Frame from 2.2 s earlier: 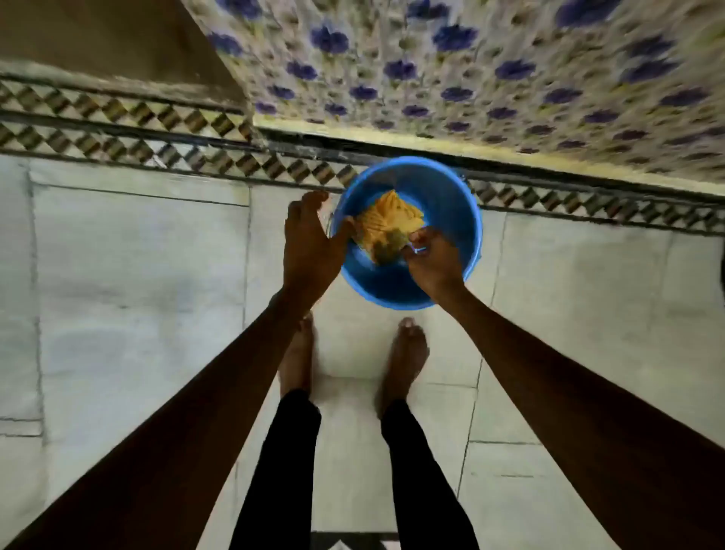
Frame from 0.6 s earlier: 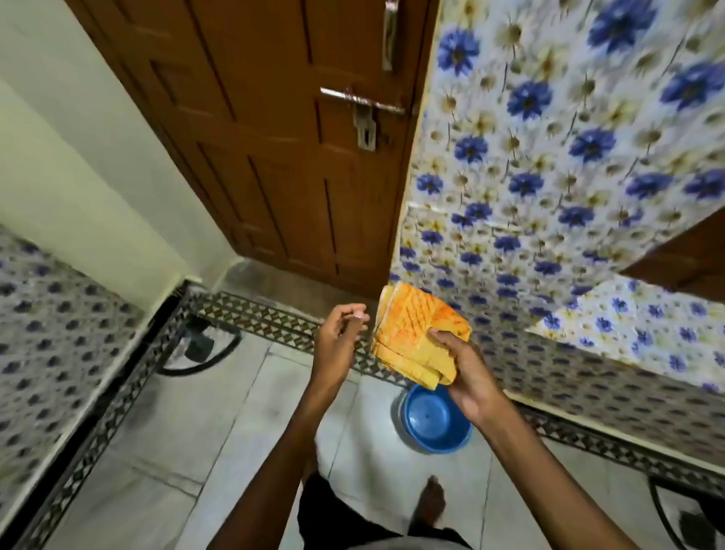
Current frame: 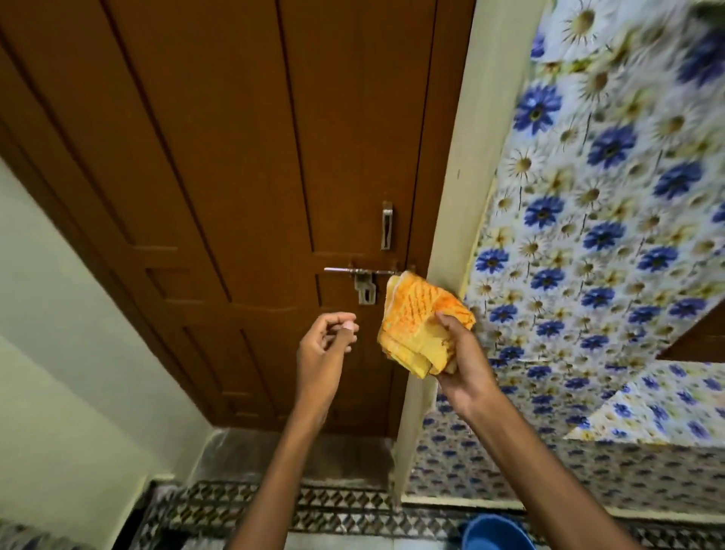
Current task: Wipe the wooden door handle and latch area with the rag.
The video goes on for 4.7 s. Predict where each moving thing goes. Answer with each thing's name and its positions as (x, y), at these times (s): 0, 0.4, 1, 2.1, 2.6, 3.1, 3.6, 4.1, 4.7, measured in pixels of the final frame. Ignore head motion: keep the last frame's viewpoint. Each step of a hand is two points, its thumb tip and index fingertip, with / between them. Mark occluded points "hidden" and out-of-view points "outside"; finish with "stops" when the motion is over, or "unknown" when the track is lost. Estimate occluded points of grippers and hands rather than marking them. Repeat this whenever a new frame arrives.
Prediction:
yellow-orange rag: (421, 322) (389, 260) (385, 204) (387, 257) (386, 250) (396, 242) (393, 230) (390, 245) (388, 242)
left hand: (348, 323)/(354, 317) (333, 242)/(335, 240) (342, 207)/(343, 173) stops
right hand: (435, 316)/(433, 310) (399, 257)/(411, 256) (372, 224)/(381, 204) (380, 272)/(382, 256) (379, 261)/(387, 248) (387, 242)/(398, 233) (402, 222)/(423, 214) (397, 220)/(407, 212) (390, 253)/(395, 230)

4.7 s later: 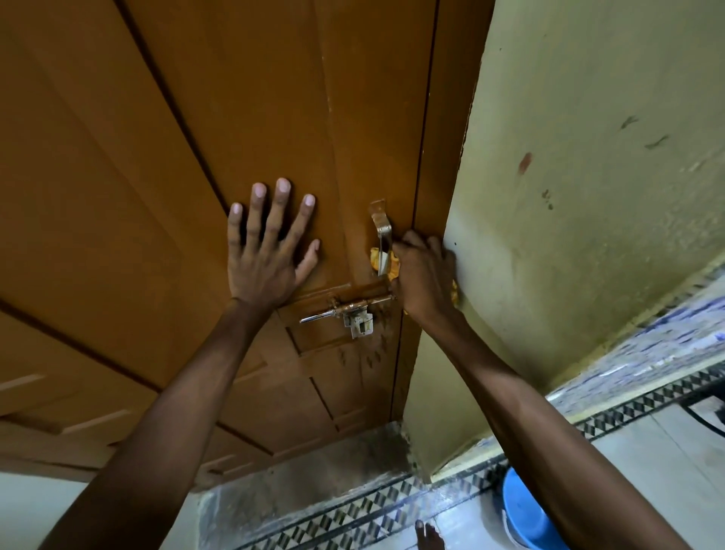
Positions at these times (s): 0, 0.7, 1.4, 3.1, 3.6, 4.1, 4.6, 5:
yellow-orange rag: (385, 263) (398, 292) (391, 286) (406, 224) (408, 223) (376, 356) (377, 346) (344, 349)
right hand: (394, 278)/(390, 243) (398, 263)/(393, 237) (403, 241)/(410, 226) (377, 280)/(373, 257) (361, 279)/(361, 262) (405, 341)/(389, 314) (418, 320)/(403, 322) (358, 335)/(341, 326)

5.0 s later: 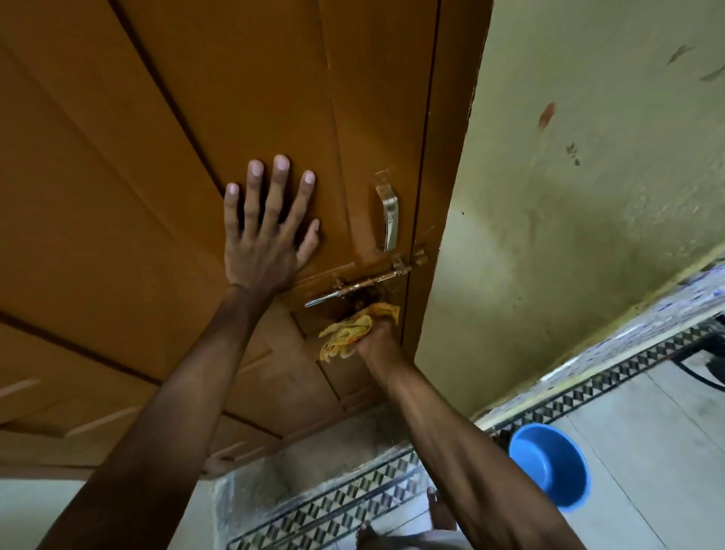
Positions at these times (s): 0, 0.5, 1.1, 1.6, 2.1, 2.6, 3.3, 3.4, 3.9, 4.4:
yellow-orange rag: (351, 330) (342, 313) (345, 311) (416, 259) (389, 275) (381, 284) (302, 318) (306, 318) (337, 290) (339, 293)
metal door latch bolt with hasp: (361, 287) (353, 284) (354, 285) (313, 308) stops
left hand: (311, 214)/(297, 169) (311, 215)/(296, 170) (311, 215)/(296, 170) (310, 214)/(298, 170) (310, 214)/(295, 169) (312, 214)/(298, 168) (313, 218)/(304, 174) (313, 219)/(303, 174) (272, 224)/(272, 180) (277, 224)/(277, 182)
right hand: (366, 315)/(347, 307) (366, 286)/(354, 283) (363, 284)/(350, 284) (396, 275)/(408, 253) (364, 307)/(370, 275) (357, 318)/(358, 290) (302, 360)/(270, 340) (313, 354)/(285, 336) (328, 319)/(325, 290) (326, 325)/(319, 289)

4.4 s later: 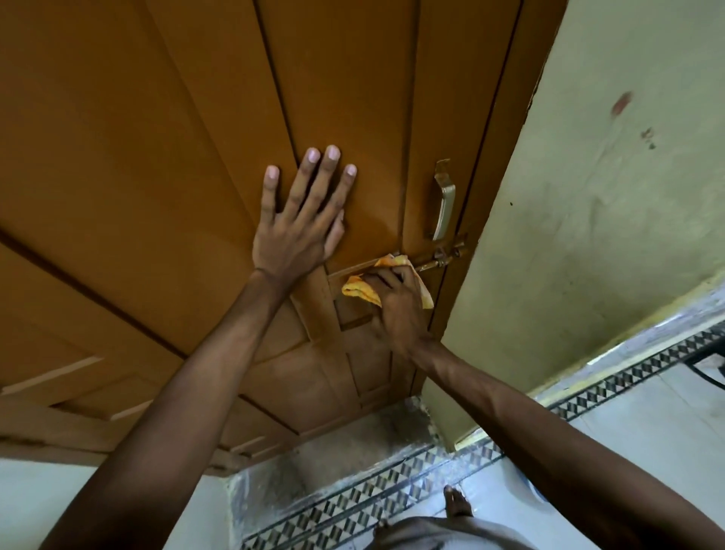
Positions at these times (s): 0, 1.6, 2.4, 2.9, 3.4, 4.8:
yellow-orange rag: (385, 280) (384, 287) (381, 304) (383, 305) (381, 317) (463, 319)
metal door latch bolt with hasp: (428, 265) (428, 265) (403, 275) (400, 272) (406, 273) (414, 281)
left hand: (340, 209)/(348, 168) (340, 210)/(349, 168) (340, 210)/(347, 169) (340, 211)/(347, 169) (337, 207)/(344, 164) (369, 275)/(364, 260)
right hand: (373, 311)/(366, 276) (382, 312)/(371, 282) (406, 287)/(387, 287) (406, 290)/(391, 298) (415, 296)/(408, 296) (468, 291)/(465, 289)

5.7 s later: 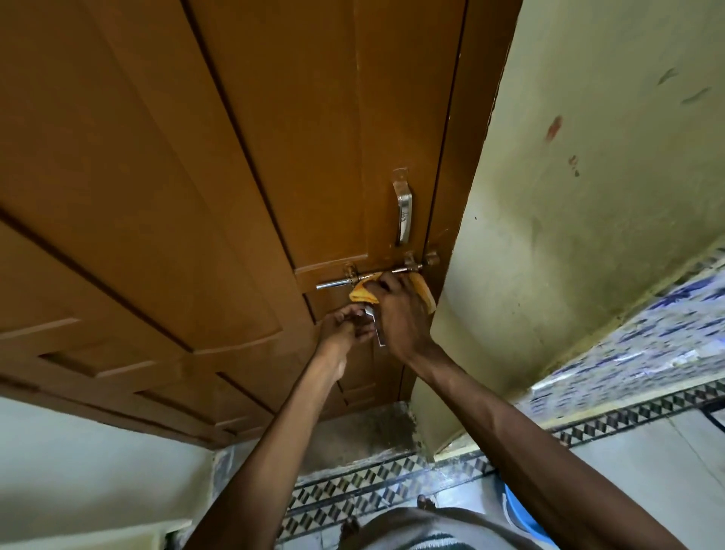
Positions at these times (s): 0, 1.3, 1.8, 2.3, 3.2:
yellow-orange rag: (387, 288) (387, 341) (375, 321) (380, 333) (384, 270)
metal door latch bolt with hasp: (365, 284) (378, 288) (377, 290) (375, 288) (343, 282)
left hand: (349, 326)/(368, 319) (340, 286)/(323, 282) stops
right hand: (372, 310)/(364, 286) (418, 315)/(396, 318) (405, 290)/(382, 296) (382, 308)/(379, 312) (370, 306)/(367, 264)

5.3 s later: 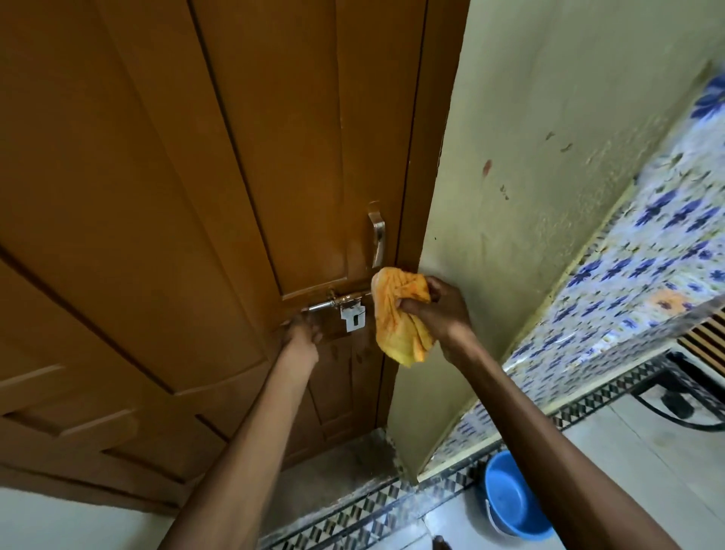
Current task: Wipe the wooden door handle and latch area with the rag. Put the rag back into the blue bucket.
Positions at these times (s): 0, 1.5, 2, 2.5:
yellow-orange rag: (401, 314) (559, 506) (501, 492) (503, 493)
left hand: (304, 322)/(313, 318) (536, 505)/(528, 507) (489, 498)/(482, 494) (490, 497)/(481, 493)
right hand: (395, 303)/(405, 282) (574, 518)/(567, 505) (509, 501)/(506, 493) (515, 498)/(525, 494)

